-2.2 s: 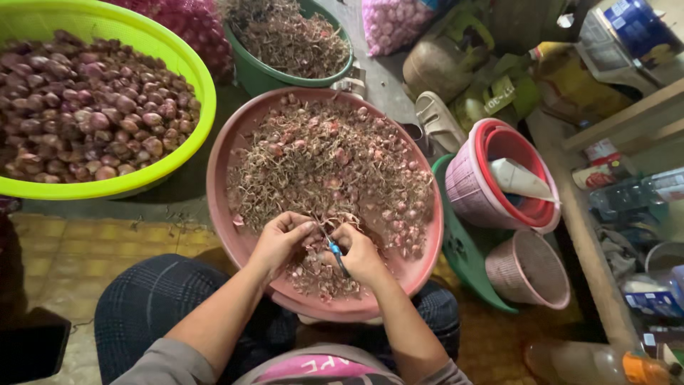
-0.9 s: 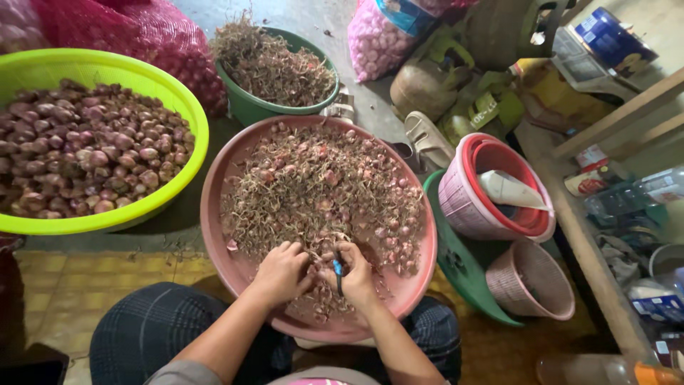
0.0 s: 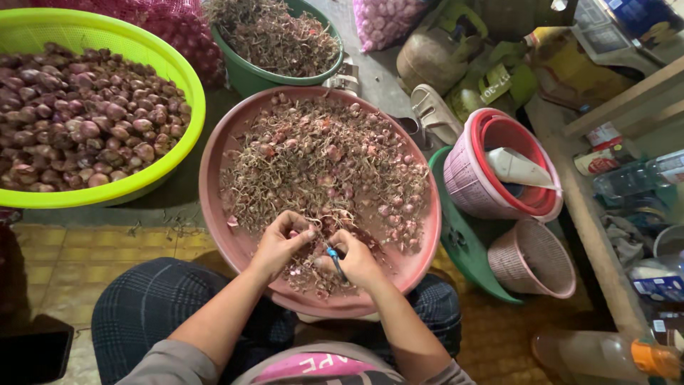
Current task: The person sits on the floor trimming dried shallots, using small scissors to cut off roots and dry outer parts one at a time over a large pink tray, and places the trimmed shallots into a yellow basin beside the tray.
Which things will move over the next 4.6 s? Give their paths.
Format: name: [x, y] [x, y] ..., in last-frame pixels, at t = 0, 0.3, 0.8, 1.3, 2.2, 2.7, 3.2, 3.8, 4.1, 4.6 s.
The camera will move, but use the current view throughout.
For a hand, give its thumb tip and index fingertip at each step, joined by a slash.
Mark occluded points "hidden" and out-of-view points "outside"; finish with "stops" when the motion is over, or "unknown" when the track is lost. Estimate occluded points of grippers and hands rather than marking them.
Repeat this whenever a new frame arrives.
small blue-handled scissors: [332, 252] [337, 249] [339, 241] [344, 240] [340, 245] [365, 227] [356, 235] [331, 239] [325, 256] [329, 254]
small dried shallot: [312, 230] [309, 228] [312, 235] [309, 230] [315, 244] hidden hidden hidden hidden hidden
left hand: [314, 233]/[306, 226] [305, 229]/[302, 216] [308, 234]/[314, 229] [303, 230]/[304, 220] [320, 244]/[321, 242] [257, 176]/[224, 137] [288, 226]/[289, 226] [300, 230]/[300, 229] [298, 227]/[300, 220] [305, 235]/[299, 223]
right hand: [318, 262]/[331, 249] [321, 256]/[334, 246] [327, 245]/[335, 228] [325, 244]/[341, 228] [323, 249]/[333, 230] [347, 227]/[369, 212] [343, 240]/[354, 224] [315, 248]/[331, 224] [313, 269]/[325, 244] [318, 264]/[330, 244]

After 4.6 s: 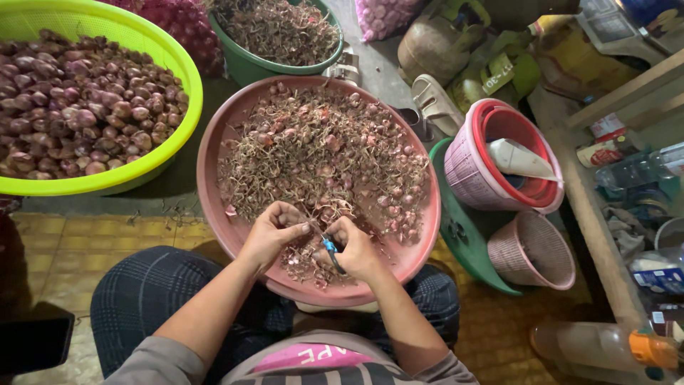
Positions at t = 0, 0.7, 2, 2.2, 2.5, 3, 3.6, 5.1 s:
small blue-handled scissors: [328, 245] [327, 248] [326, 251] [328, 247] [331, 245] [326, 249] [337, 241] [342, 238]
left hand: [304, 226]/[298, 214] [298, 223]/[300, 214] [298, 224]/[300, 219] [299, 222]/[300, 218] [291, 217]/[291, 209] [299, 224]/[296, 220] [273, 225]/[275, 213] [265, 199]/[273, 196]
right hand: [318, 255]/[330, 235] [313, 261]/[327, 240] [312, 261]/[325, 240] [315, 256]/[328, 242] [311, 253]/[330, 234] [310, 257]/[319, 247] [320, 246]/[328, 236] [324, 241]/[334, 230]

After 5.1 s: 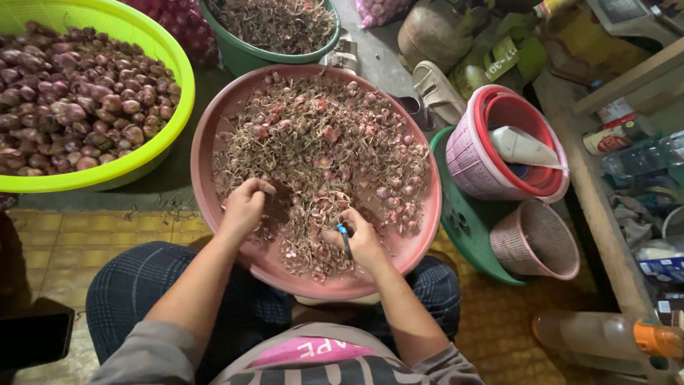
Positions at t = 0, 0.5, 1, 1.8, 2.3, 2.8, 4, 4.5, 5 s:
small blue-handled scissors: [342, 230] [339, 229] [335, 218] [330, 232] [342, 223] [346, 223] [315, 243] [348, 224] [345, 227]
small dried shallot: hidden [294, 217] [313, 227] [308, 222] [289, 209] hidden hidden hidden hidden
left hand: [263, 192]/[272, 189] [296, 219]/[292, 217] [310, 229]/[308, 229] [301, 221]/[303, 216] [286, 201]/[289, 198] [233, 190]/[232, 171] [289, 218]/[288, 217] [198, 146]/[167, 127] [299, 207]/[303, 203]
right hand: [323, 234]/[334, 222] [320, 233]/[333, 212] [317, 223]/[327, 207] [310, 240]/[325, 218] [323, 225]/[335, 206] [328, 226]/[341, 210] [303, 255]/[313, 235] [330, 227]/[340, 215] [325, 230]/[339, 211]

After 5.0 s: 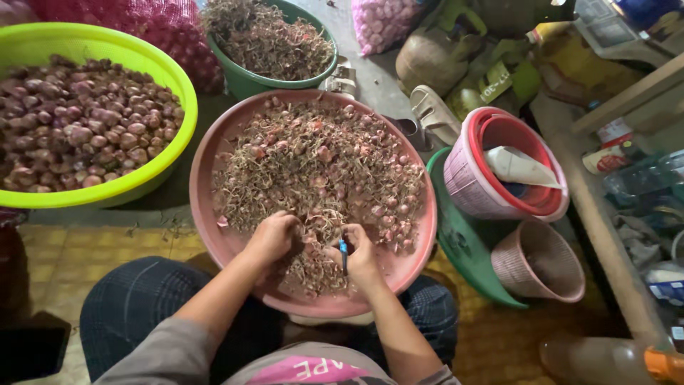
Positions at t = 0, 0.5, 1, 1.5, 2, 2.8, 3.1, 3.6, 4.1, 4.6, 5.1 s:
small blue-handled scissors: [343, 246] [339, 242] [325, 262] [327, 252] [349, 241] [344, 245] [330, 251] [338, 249] [328, 261] [332, 252] [325, 263]
small dried shallot: hidden hidden hidden hidden hidden hidden [315, 239] [301, 234] [304, 242] [311, 246] [306, 240]
left hand: [298, 226]/[303, 222] [303, 241]/[306, 236] [302, 246]/[300, 240] [304, 244]/[305, 240] [276, 224]/[281, 221] [292, 214]/[293, 210] [312, 242]/[307, 245] [297, 233]/[300, 228] [302, 245]/[301, 241] [309, 247]/[306, 242] [302, 238]/[301, 232]
right hand: [323, 249]/[338, 230] [322, 244]/[335, 227] [311, 269]/[323, 256] [310, 252]/[323, 233] [333, 241]/[346, 227] [328, 246]/[340, 231] [312, 249]/[326, 230] [317, 255]/[334, 232] [318, 271]/[329, 254] [316, 252]/[327, 234] [311, 273]/[326, 257]

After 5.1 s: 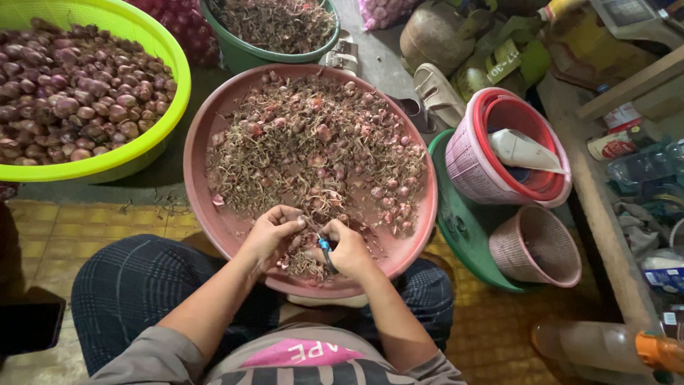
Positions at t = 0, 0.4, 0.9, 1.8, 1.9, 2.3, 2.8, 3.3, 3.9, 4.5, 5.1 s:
small blue-handled scissors: [323, 244] [333, 236] [333, 233] [324, 233] [324, 233] [328, 234] [321, 242] [332, 232] [332, 225] [311, 224] [327, 230]
small dried shallot: [303, 221] [288, 217] hidden hidden hidden hidden hidden hidden hidden hidden hidden
left hand: [300, 219]/[298, 213] [292, 203]/[291, 204] [273, 187]/[272, 184] [298, 218]/[296, 215] [301, 223]/[301, 218] [294, 216]/[296, 208] [297, 217]/[296, 211] [202, 127]/[200, 129] [216, 162]/[242, 158] [296, 207]/[304, 193] [292, 217]/[285, 213]
right hand: [308, 254]/[323, 239] [311, 240]/[326, 228] [312, 237]/[327, 221] [307, 234]/[321, 216] [308, 229]/[321, 211] [311, 239]/[325, 222] [307, 248]/[321, 234] [314, 236]/[328, 223] [312, 230]/[326, 208] [309, 217]/[308, 204] [311, 238]/[328, 217]

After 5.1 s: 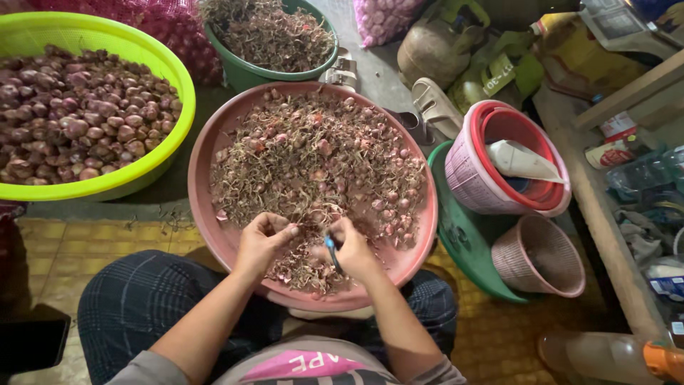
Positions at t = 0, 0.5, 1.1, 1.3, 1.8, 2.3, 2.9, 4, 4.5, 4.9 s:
small blue-handled scissors: [329, 243] [332, 249] [331, 247] [319, 254] [321, 253] [322, 244] [338, 237] [329, 231] [322, 257] [332, 246]
small dried shallot: hidden hidden [288, 213] [296, 231] [296, 235] [304, 236] hidden hidden hidden hidden
left hand: [294, 230]/[287, 227] [286, 228]/[285, 226] [287, 216]/[282, 213] [295, 232]/[289, 228] [300, 237]/[291, 234] [301, 234]/[299, 234] [213, 152]/[194, 127] [301, 241]/[302, 240] [298, 240]/[297, 236] [296, 239]/[291, 235]
right hand: [313, 251]/[330, 230] [317, 259]/[330, 245] [312, 254]/[327, 240] [303, 264]/[316, 245] [308, 262]/[318, 251] [307, 246]/[319, 226] [321, 239]/[334, 221] [310, 238]/[321, 221] [309, 268]/[326, 244] [309, 257]/[327, 230]

